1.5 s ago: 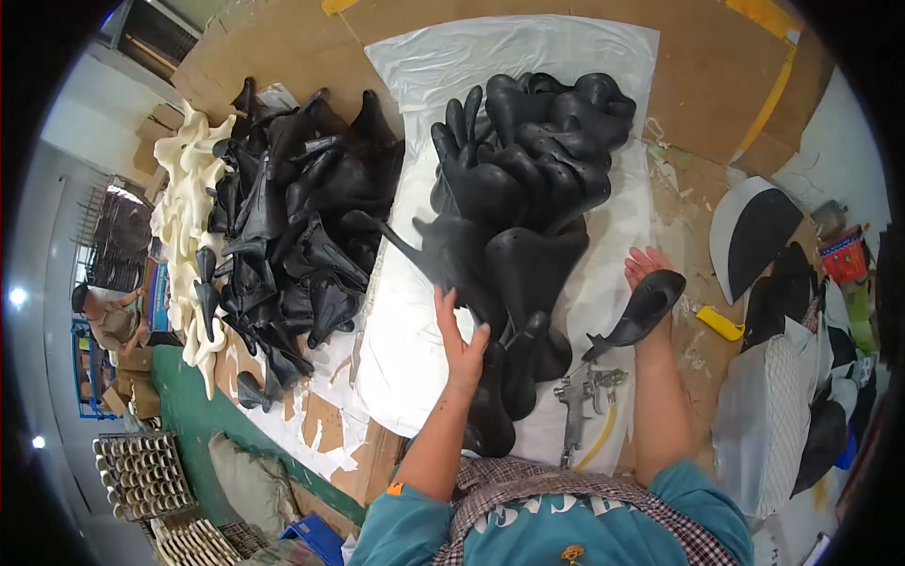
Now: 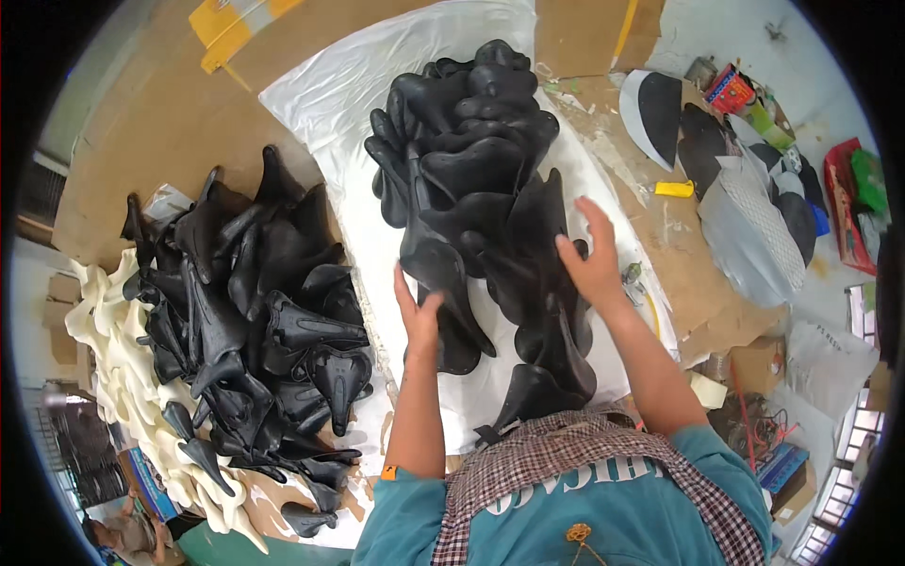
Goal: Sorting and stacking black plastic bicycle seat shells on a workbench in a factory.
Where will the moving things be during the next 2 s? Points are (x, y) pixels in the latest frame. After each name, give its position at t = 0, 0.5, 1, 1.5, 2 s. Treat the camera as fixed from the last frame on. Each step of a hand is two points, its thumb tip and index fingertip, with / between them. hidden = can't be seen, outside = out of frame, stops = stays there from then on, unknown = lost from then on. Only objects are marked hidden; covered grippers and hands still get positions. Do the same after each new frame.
black bicycle seat shell: (444, 283) (482, 299) (468, 289) (373, 327) (465, 306)
metal spray gun: (631, 280) (631, 280) (614, 291) (672, 325) (691, 423)
left hand: (441, 293)/(405, 265) (503, 209)/(488, 172) (464, 269)/(467, 238) (337, 364)/(332, 352) (453, 348)/(445, 327)
right hand: (565, 241)/(582, 204) (559, 291)/(585, 246) (615, 325)/(617, 291) (674, 342)/(680, 305) (680, 450)/(682, 403)

